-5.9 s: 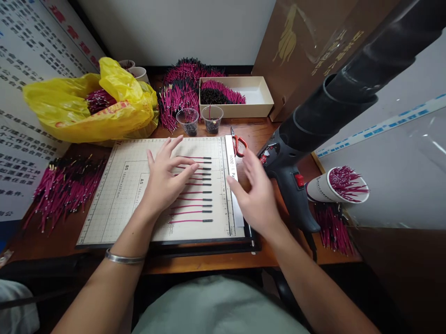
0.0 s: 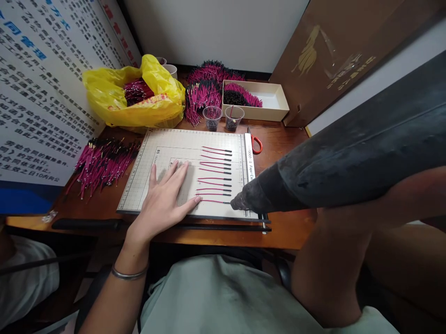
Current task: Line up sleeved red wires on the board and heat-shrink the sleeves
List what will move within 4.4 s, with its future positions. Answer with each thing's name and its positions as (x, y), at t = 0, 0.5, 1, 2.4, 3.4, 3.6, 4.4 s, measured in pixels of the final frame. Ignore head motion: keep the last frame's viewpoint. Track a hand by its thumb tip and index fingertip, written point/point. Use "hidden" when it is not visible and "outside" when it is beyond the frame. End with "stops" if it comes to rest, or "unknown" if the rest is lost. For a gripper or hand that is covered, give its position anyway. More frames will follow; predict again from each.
black heat gun: (390, 139) (394, 130) (393, 72) (391, 57) (372, 54) (380, 50) (393, 46)
left hand: (201, 196)/(188, 163) (197, 190)/(188, 163) (169, 178)/(167, 196) (190, 177)/(163, 195) (184, 181)/(158, 195) (186, 177)/(162, 192) (206, 161)/(192, 139)
right hand: (429, 177)/(359, 147) outside/(354, 79) outside/(341, 29) outside/(300, 9) (391, 39)/outside (392, 49)/outside (394, 61)/outside

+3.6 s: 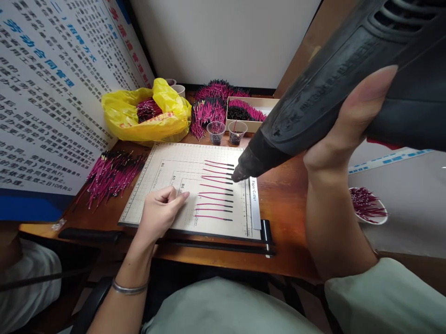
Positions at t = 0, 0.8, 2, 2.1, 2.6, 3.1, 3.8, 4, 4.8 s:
black heat gun: (369, 79) (384, 74) (383, 72) (384, 71) (388, 68) (382, 68) (388, 68) (398, 64) hidden
left hand: (186, 191)/(162, 206) (208, 174)/(195, 152) (219, 185)/(217, 168) (218, 180)/(216, 162) (215, 176)/(219, 160) (216, 171)/(217, 156) (215, 176)/(214, 159) (214, 180)/(212, 162) (214, 180)/(212, 163)
right hand: (381, 79)/(354, 17) (383, 91)/(340, 33) (374, 90)/(387, 2) (379, 84)/(367, 15) (388, 81)/outside (375, 81)/outside (386, 78)/(391, 7) (402, 77)/(376, 20) unknown

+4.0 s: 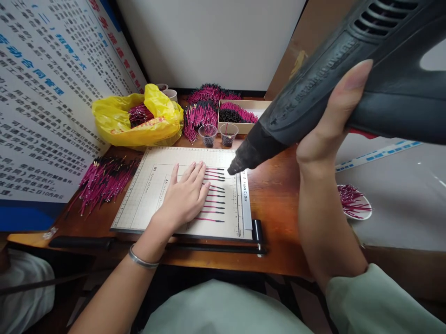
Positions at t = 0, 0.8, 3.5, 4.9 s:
black heat gun: (359, 70) hidden hidden (392, 75)
left hand: (206, 182)/(204, 165) (206, 182)/(205, 166) (200, 189)/(198, 171) (209, 227)/(197, 257)

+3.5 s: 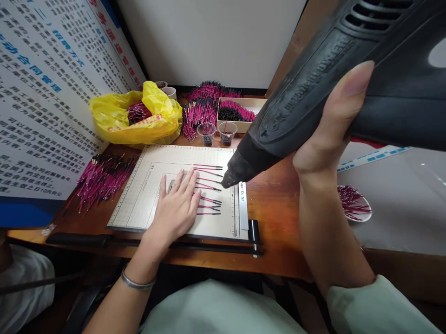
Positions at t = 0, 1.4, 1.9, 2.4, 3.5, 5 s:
black heat gun: hidden (390, 73) (336, 99) (309, 113) (298, 142) (298, 142)
left hand: (197, 188)/(195, 170) (203, 226)/(190, 256) (309, 190)/(313, 189) (284, 200)/(263, 200) (208, 175)/(208, 179) (194, 199)/(193, 203)

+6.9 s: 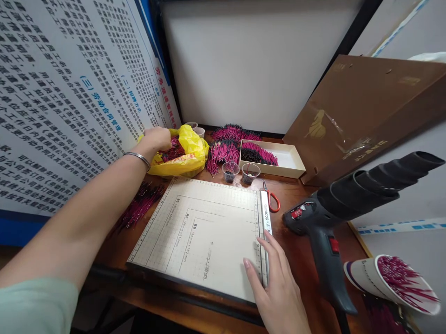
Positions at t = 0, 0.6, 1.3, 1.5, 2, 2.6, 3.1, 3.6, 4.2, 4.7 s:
bunch of red wires with black sleeves: hidden hidden hidden hidden hidden (118, 196) (122, 182) (192, 208) (223, 245) (226, 246)
right hand: (251, 258)/(257, 240) (250, 256)/(255, 239) (250, 256)/(255, 239) (249, 257)/(255, 239) (246, 257)/(253, 239) (246, 257)/(253, 239) (246, 257)/(254, 239) (246, 258)/(253, 238) (245, 259)/(248, 242) (249, 259)/(245, 253)

